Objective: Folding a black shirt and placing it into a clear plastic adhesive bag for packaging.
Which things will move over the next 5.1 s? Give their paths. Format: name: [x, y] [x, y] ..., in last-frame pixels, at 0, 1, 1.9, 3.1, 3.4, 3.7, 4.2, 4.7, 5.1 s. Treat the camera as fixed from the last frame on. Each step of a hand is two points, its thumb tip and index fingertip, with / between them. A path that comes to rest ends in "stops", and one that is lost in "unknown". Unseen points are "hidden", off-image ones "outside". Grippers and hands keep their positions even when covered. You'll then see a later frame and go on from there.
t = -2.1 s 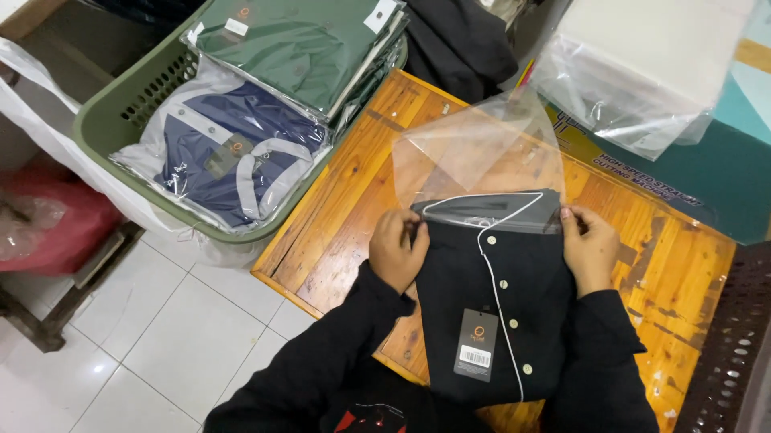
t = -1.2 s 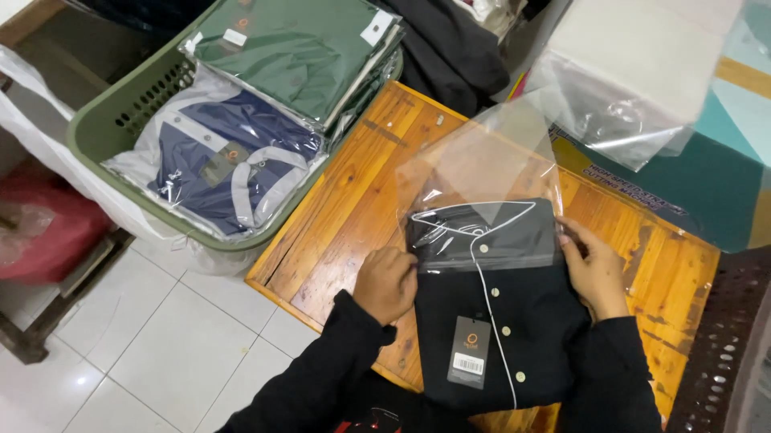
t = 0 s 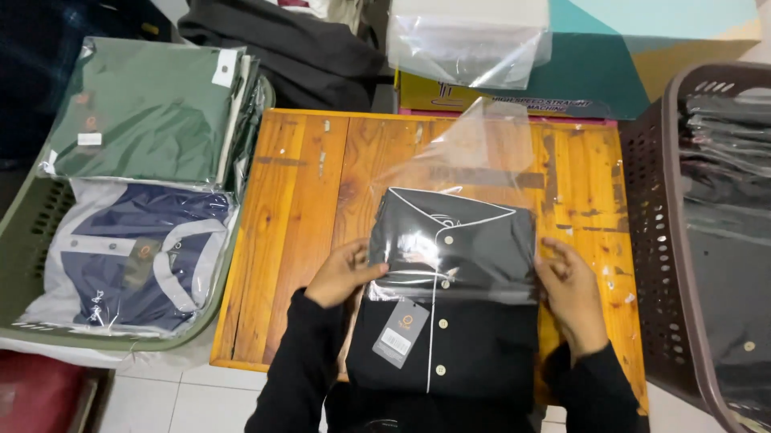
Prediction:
folded black shirt with white piping: [448, 295] [457, 251] [466, 187] [458, 210] [460, 214] [463, 210] [462, 202] stops
clear plastic adhesive bag: [458, 210] [461, 248] [467, 188] [458, 211] stops
left hand: [390, 268]/[386, 240] [371, 318]/[370, 296] [392, 273]/[390, 237] [378, 311]/[368, 293] [432, 307]/[423, 300] [495, 274]/[503, 271] [504, 269]/[498, 273] [487, 330]/[495, 327] [395, 293]/[381, 262]
right hand: [538, 260]/[548, 244] [522, 335]/[530, 321] [558, 272]/[561, 251] [548, 311]/[546, 297] [540, 301]/[541, 302] [547, 304]/[541, 304] [511, 291]/[539, 286] [545, 308]/[557, 291] [541, 291]/[542, 285]

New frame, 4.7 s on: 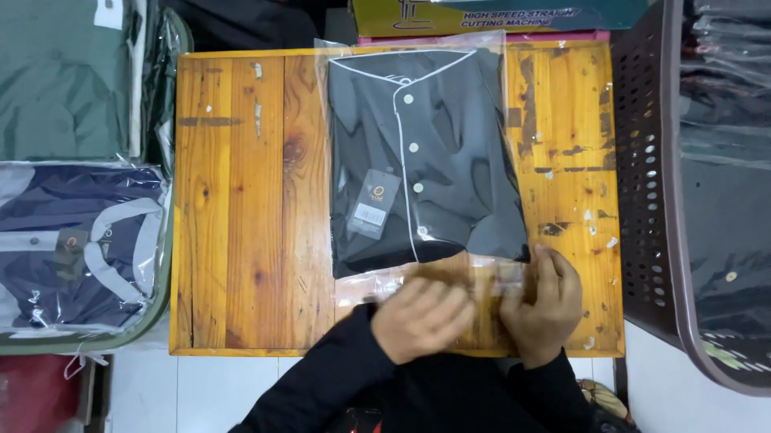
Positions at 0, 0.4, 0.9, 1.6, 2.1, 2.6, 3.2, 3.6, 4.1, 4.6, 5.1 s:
folded black shirt with white piping: [424, 159] [419, 159] [415, 166] [409, 142] [414, 159] [421, 155] [420, 166] [415, 196] [420, 190] stops
clear plastic adhesive bag: [424, 164] [419, 164] [416, 169] [410, 151] [415, 166] [421, 162] [421, 173] [416, 203] [420, 197] stops
left hand: [457, 301]/[466, 298] [355, 268]/[336, 235] [348, 275]/[331, 249] [319, 254]/[323, 226] [410, 216]/[395, 161] [419, 211]/[410, 162] [420, 226]/[403, 175] [410, 171]/[385, 113] [409, 159]/[387, 110] [381, 151]/[355, 105] [380, 271]/[343, 219]
right hand: [522, 268]/[535, 249] [519, 248]/[519, 243] [505, 262]/[515, 262] [502, 243]/[495, 238] [448, 211]/[454, 156] [427, 208]/[427, 162] [431, 225]/[436, 170] [426, 169]/[439, 110] [408, 158]/[418, 106] [445, 127]/[450, 86] [419, 275]/[408, 227]

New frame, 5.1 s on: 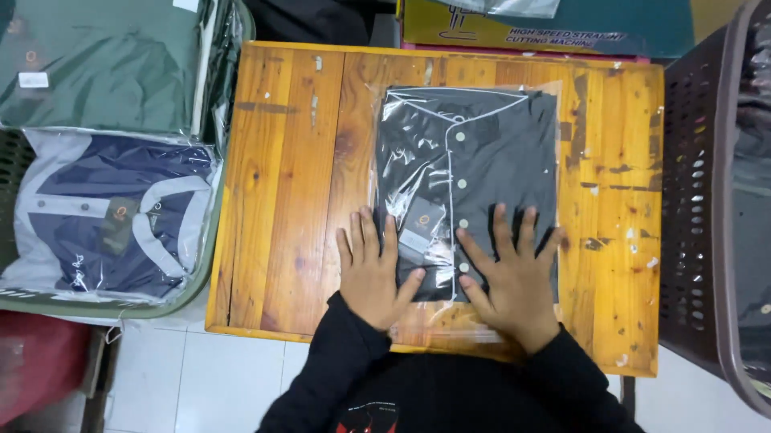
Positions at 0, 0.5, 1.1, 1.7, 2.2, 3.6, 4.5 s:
folded black shirt with white piping: [466, 196] [469, 199] [500, 125] [450, 160] [434, 160] [437, 177] [437, 177]
clear plastic adhesive bag: [466, 202] [469, 207] [500, 125] [452, 167] [435, 166] [441, 184] [441, 184]
left hand: [423, 268]/[393, 213] [382, 239]/[361, 211] [394, 233]/[413, 182] [452, 287]/[457, 238] [375, 266]/[389, 237] [421, 345]/[430, 320] [421, 348]/[429, 333]
right hand: [465, 275]/[460, 226] [406, 335]/[427, 269] [535, 209]/[547, 189] [564, 233]/[558, 189] [483, 247]/[481, 224] [470, 340]/[464, 327] [444, 354]/[445, 348]

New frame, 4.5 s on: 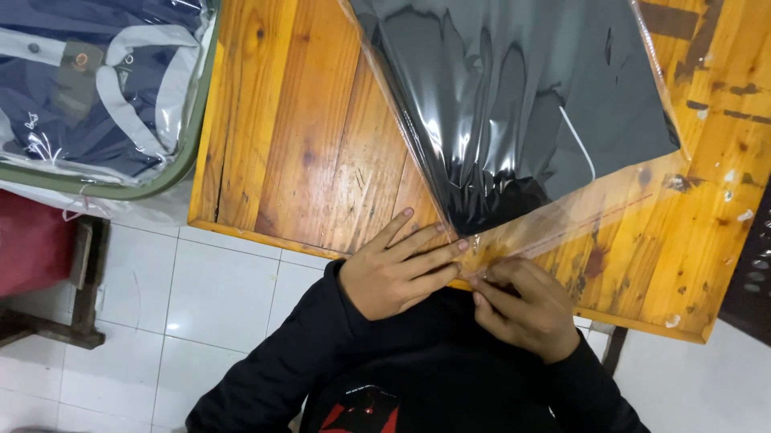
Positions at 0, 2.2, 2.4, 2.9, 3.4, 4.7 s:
folded black shirt with white piping: [506, 72] [506, 72] [506, 72] [514, 67] [501, 65] [488, 69]
clear plastic adhesive bag: [510, 82] [510, 82] [510, 82] [517, 75] [503, 72] [487, 80]
left hand: [449, 280]/[461, 264] [432, 253]/[436, 247] [434, 253]/[441, 261] [493, 255]/[477, 226] [498, 205]/[518, 186] [341, 236]/[342, 192]
right hand: [474, 290]/[476, 284] outside outside [664, 189]/[680, 126] [679, 147]/[671, 152] [639, 236]/[642, 217]

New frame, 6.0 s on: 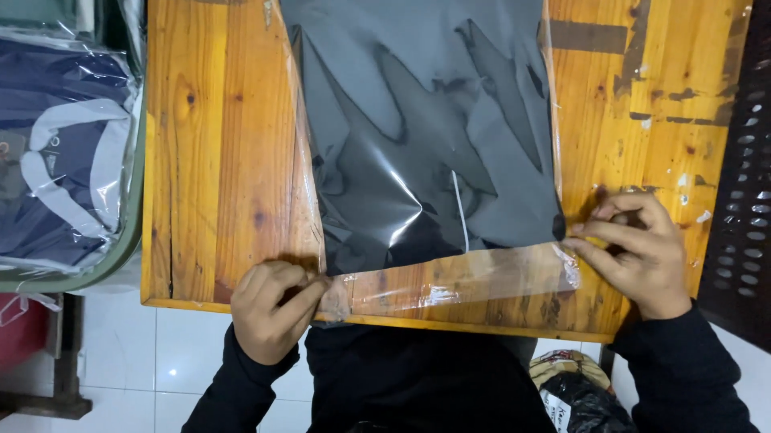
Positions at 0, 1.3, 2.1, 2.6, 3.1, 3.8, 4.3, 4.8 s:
folded black shirt with white piping: [426, 111] [431, 118] [430, 118] [428, 123] [429, 123] [428, 128] [424, 139] [426, 138]
clear plastic adhesive bag: [426, 120] [432, 127] [431, 122] [430, 131] [430, 131] [430, 136] stops
left hand: [320, 277]/[318, 282] [313, 278]/[319, 272] [310, 279]/[317, 276] [322, 287]/[329, 286] [329, 288]/[335, 288] [314, 283]/[323, 279] [312, 298]/[326, 300] [320, 292]/[324, 290]
right hand: [568, 241]/[578, 233] [567, 262]/[574, 244] [573, 245]/[566, 243] [569, 257]/[572, 257] [569, 259]/[564, 264] [568, 264]/[585, 246] [562, 260]/[563, 267] [558, 273]/[552, 258]

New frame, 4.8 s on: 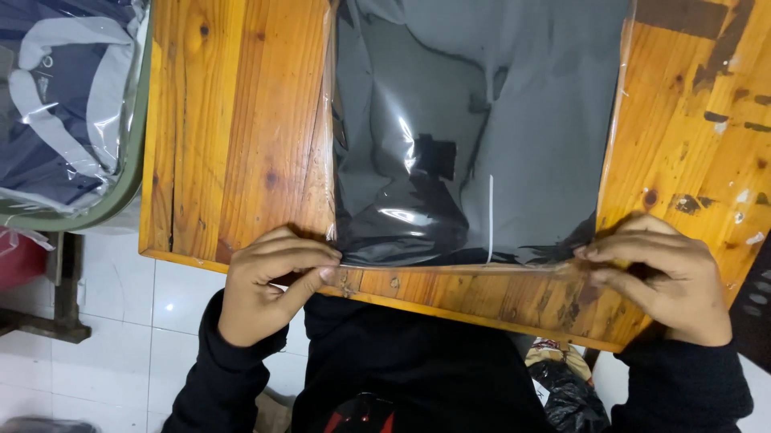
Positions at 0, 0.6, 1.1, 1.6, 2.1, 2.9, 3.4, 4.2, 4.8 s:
folded black shirt with white piping: [475, 111] [479, 104] [476, 103] [478, 97] [477, 102] [487, 98] [471, 101] stops
clear plastic adhesive bag: [475, 113] [479, 104] [476, 103] [478, 97] [477, 102] [487, 98] [471, 101] stops
left hand: [335, 269]/[339, 267] [329, 261]/[339, 252] [329, 264]/[336, 259] [330, 247]/[334, 246] [334, 249]/[338, 251] [339, 239]/[343, 239] [311, 222]/[322, 209] [329, 234]/[336, 229] [327, 233]/[337, 229]
right hand: [591, 278]/[587, 262] [615, 249]/[603, 246] [615, 245]/[608, 244] [630, 245]/[621, 250] [636, 238]/[622, 245] [612, 219]/[617, 217] [625, 212]/[622, 197] [618, 215]/[610, 219] [618, 223]/[602, 217]

